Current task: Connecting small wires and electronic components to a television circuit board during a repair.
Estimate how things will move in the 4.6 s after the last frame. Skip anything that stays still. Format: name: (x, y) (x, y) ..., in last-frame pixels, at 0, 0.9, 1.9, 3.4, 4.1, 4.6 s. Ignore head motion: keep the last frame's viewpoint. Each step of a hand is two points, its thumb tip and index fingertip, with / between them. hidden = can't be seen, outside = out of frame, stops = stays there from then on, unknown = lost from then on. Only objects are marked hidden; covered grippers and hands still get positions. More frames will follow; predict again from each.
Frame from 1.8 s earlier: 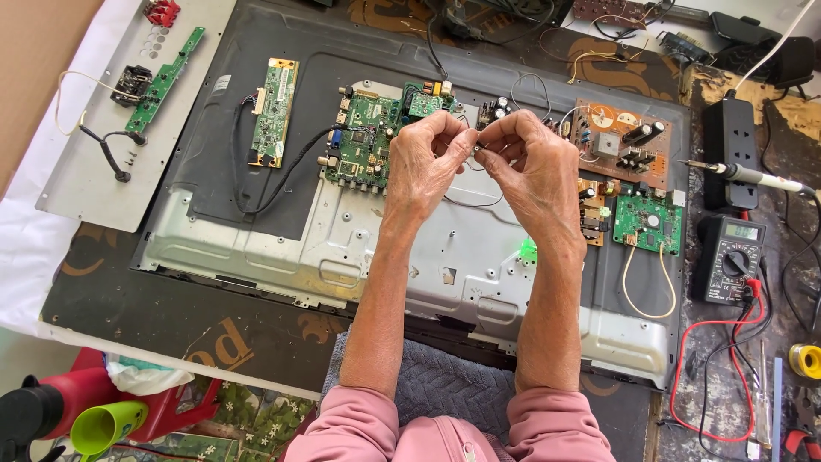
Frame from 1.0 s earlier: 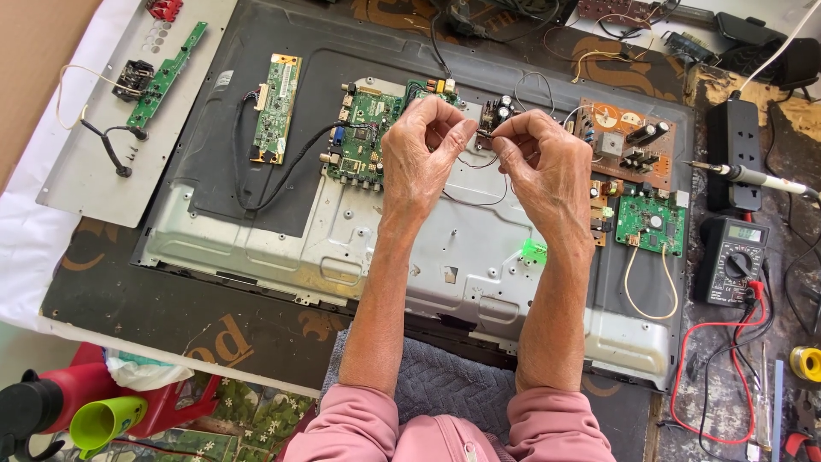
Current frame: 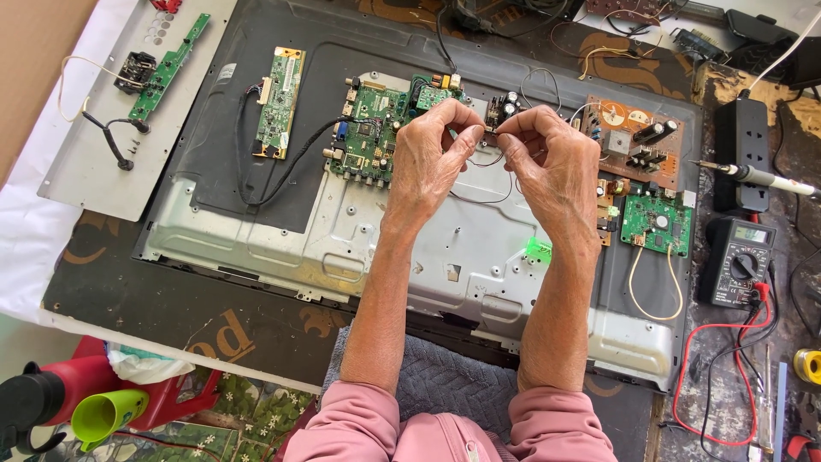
small black component with thin wires: (490, 130) (482, 146) (483, 137) (503, 128) stops
left hand: (481, 130)/(483, 133) (479, 140)/(478, 146) (476, 126)/(477, 133) (495, 118)/(502, 114) (495, 117)/(500, 120) (497, 122)/(497, 127)
right hand: (501, 133)/(499, 135) (488, 152)/(488, 158) (487, 143)/(490, 141) (514, 128)/(510, 133) (514, 128)/(510, 129) (505, 133)/(502, 138)

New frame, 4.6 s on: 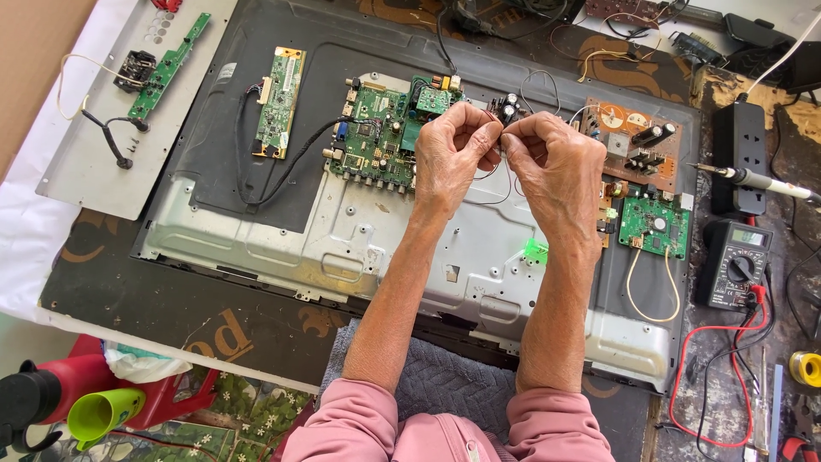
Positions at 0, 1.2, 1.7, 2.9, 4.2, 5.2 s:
left hand: (499, 125)/(499, 129) (502, 126)/(502, 130) (503, 124)/(504, 127) (500, 122)/(504, 119) (502, 123)/(504, 121) (491, 113)/(485, 112)
right hand: (507, 135)/(504, 140) (511, 137)/(509, 144) (517, 137)/(511, 140) (513, 134)/(514, 132) (524, 127)/(514, 132) (517, 136)/(515, 134)

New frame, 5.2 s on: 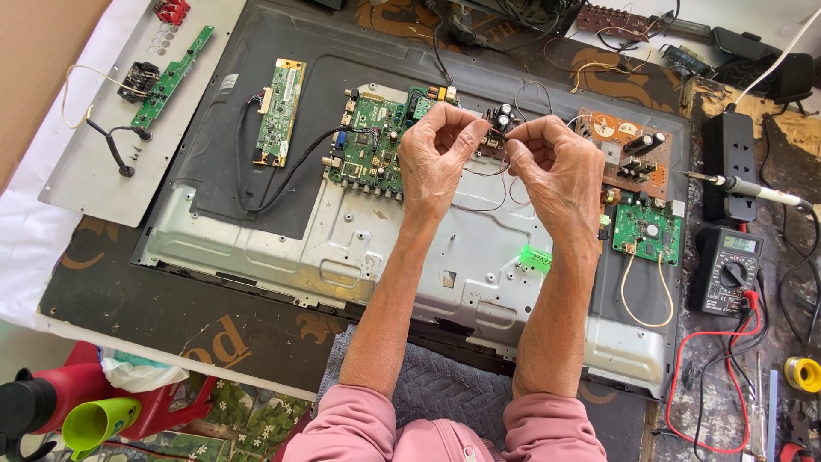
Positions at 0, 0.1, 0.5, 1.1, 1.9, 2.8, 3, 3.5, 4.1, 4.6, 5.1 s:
left hand: (484, 122)/(479, 120) (490, 127)/(493, 117) (497, 138)/(496, 133) (490, 137)/(491, 135) (497, 136)/(493, 139) (494, 140)/(497, 140) (496, 139)/(498, 139) (494, 137)/(495, 137) (496, 135)/(491, 143) (496, 135)/(491, 145) (495, 146)/(496, 142)

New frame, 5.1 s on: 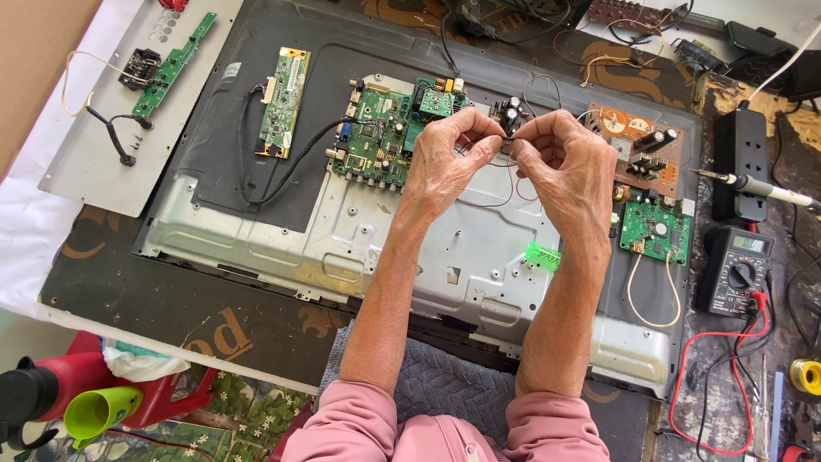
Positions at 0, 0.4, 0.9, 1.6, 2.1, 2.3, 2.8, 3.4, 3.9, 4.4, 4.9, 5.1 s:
small black component with thin wires: (508, 140) (506, 139) (503, 141) (504, 143) (505, 142) (501, 139) (503, 138) (493, 151) (500, 156) (499, 132) stops
left hand: (504, 139)/(505, 136) (501, 139)/(503, 135) (497, 141)/(504, 138) (502, 143)/(504, 143) (501, 141)/(504, 136) (496, 137)/(501, 132) (497, 138)/(498, 133) (490, 153)/(489, 155) (489, 151)/(488, 150) (493, 126)/(497, 120) (488, 133)/(490, 132) (493, 125)/(499, 128)
right hand: (516, 142)/(517, 139) (514, 143)/(516, 135) (504, 150)/(510, 139) (510, 154)/(511, 143) (507, 154)/(518, 131) (504, 144)/(509, 140) (518, 135)/(511, 139) (500, 155)/(500, 158) (524, 133)/(517, 141) (514, 139)/(505, 143) stops

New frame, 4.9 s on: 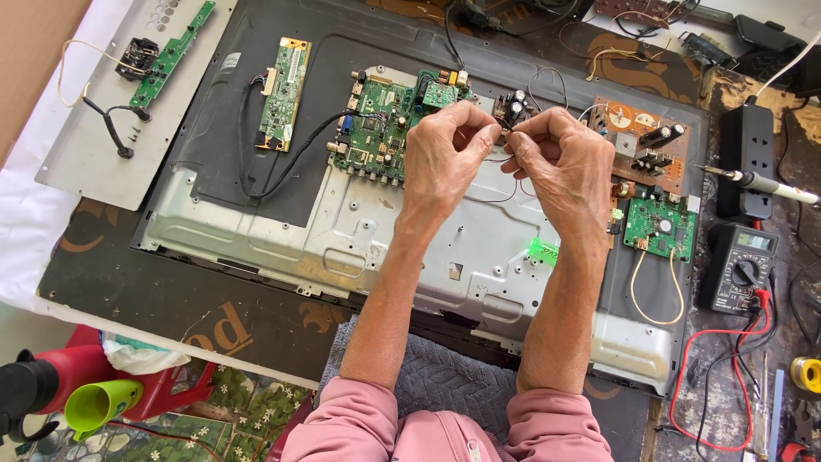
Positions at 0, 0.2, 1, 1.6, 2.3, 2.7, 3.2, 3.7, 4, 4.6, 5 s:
left hand: (492, 126)/(493, 126) (497, 118)/(503, 122) (503, 146)/(503, 138) (499, 144)/(500, 144) (509, 145)/(508, 145) (506, 140)/(508, 137) (511, 147)/(507, 137) (510, 140)/(508, 138) (508, 139)/(508, 138) (510, 133)/(505, 139) (505, 132)/(504, 141)

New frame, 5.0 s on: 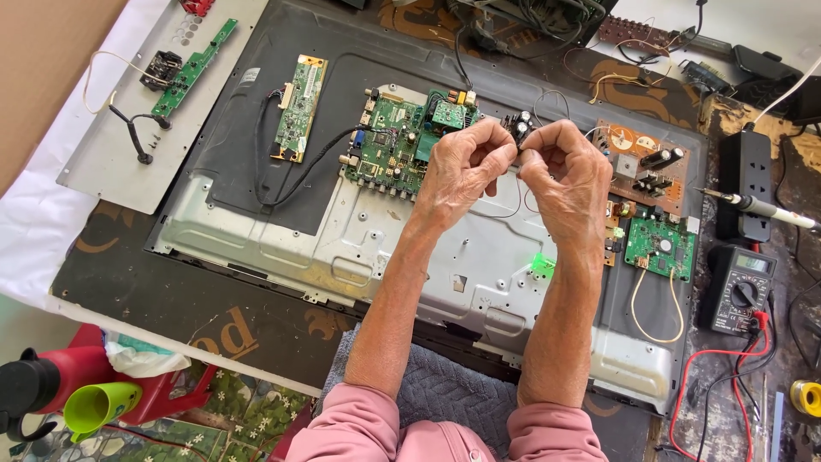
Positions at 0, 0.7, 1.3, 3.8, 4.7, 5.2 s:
small black component with thin wires: (518, 151) (523, 156) (519, 150) hidden (523, 125) (514, 128)
left hand: (516, 149)/(515, 158) (520, 150)/(519, 157) (512, 151)/(514, 151) (499, 127)/(500, 137) (512, 134)/(511, 142) (516, 138)/(503, 143)
right hand: (533, 156)/(527, 153) (532, 157)/(527, 155) (534, 152)/(527, 150) (546, 139)/(545, 153) (528, 135)/(526, 133) (510, 136)/(512, 143)

